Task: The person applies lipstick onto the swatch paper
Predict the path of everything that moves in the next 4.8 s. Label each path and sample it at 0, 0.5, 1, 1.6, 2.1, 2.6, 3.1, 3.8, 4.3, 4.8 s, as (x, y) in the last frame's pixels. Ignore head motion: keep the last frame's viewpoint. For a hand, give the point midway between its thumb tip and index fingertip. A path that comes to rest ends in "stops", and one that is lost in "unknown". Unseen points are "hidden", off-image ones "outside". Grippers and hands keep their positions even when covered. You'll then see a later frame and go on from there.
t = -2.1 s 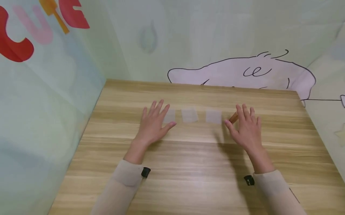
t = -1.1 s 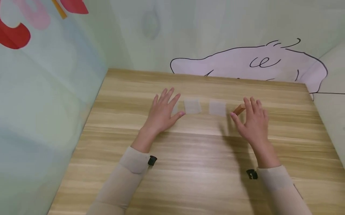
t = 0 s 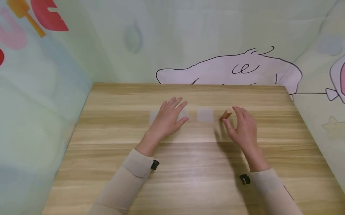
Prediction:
left hand: (181, 110) (193, 114) (200, 115) unknown
right hand: (221, 114) (223, 116) (224, 115) (226, 115) (227, 115) (226, 115) (224, 116) (219, 118) stops

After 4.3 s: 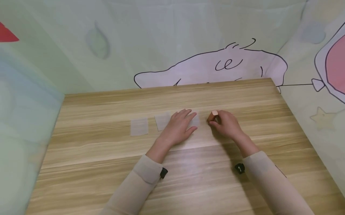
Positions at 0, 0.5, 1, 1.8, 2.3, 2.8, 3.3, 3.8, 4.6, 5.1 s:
rose-gold lipstick tube: (211, 119) (210, 120) (210, 118) (209, 117) (207, 117) (203, 118) (199, 119) (196, 120) (188, 122) (183, 124)
rose-gold lipstick cap: (214, 114) (213, 114) (212, 113) (210, 112) (208, 111) (204, 113) (198, 114) (194, 115) (184, 118) (177, 120)
left hand: (190, 120) (187, 120) (184, 121) (178, 120) (174, 120) (171, 120) (165, 122) (159, 123) (151, 125) (147, 127)
right hand: (203, 122) (202, 122) (202, 120) (200, 118) (198, 118) (194, 119) (189, 120) (185, 120) (177, 124) (171, 126)

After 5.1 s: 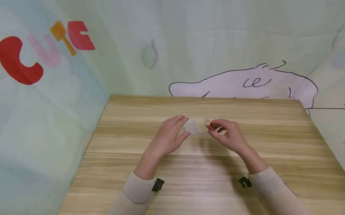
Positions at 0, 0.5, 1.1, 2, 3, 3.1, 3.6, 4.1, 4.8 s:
rose-gold lipstick tube: (212, 128) (207, 130) (202, 131) (200, 135) (198, 137) (198, 137) (196, 137) (196, 138) (196, 140)
rose-gold lipstick cap: (208, 124) (201, 126) (193, 129) (188, 134) (187, 136) (187, 136) (187, 136) stops
right hand: (202, 129) (196, 131) (190, 132) (188, 137) (188, 138) (188, 138) (185, 138) (186, 138) (185, 140)

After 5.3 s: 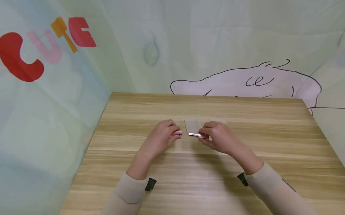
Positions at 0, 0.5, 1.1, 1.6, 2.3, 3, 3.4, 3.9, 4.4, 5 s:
rose-gold lipstick tube: (199, 135) (200, 133) (203, 131) stops
rose-gold lipstick cap: (177, 133) (174, 131) (166, 130) (159, 129) (153, 126) (146, 124) (144, 126) (141, 128) (140, 129) (137, 129)
left hand: (174, 135) (172, 131) (165, 131) (159, 129) (153, 127) (146, 127) (143, 127) (140, 129) (139, 129) (135, 129)

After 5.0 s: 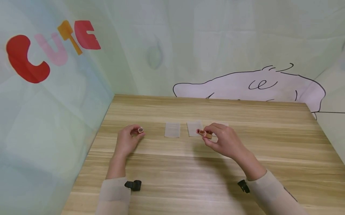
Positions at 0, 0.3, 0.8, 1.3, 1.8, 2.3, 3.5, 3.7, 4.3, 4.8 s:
left hand: (138, 131) (137, 132) (137, 132) (136, 129) (145, 127) (158, 130) (179, 135) (180, 135) (188, 136) (191, 136)

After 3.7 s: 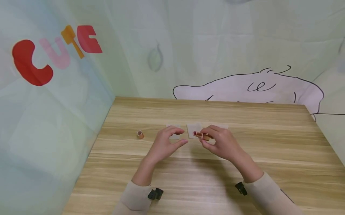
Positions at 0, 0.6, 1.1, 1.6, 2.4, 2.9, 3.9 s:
rose-gold lipstick tube: (202, 136) (200, 137) (198, 137) (196, 133) stops
left hand: (180, 136) (187, 137) (190, 137) (186, 132) (186, 134) stops

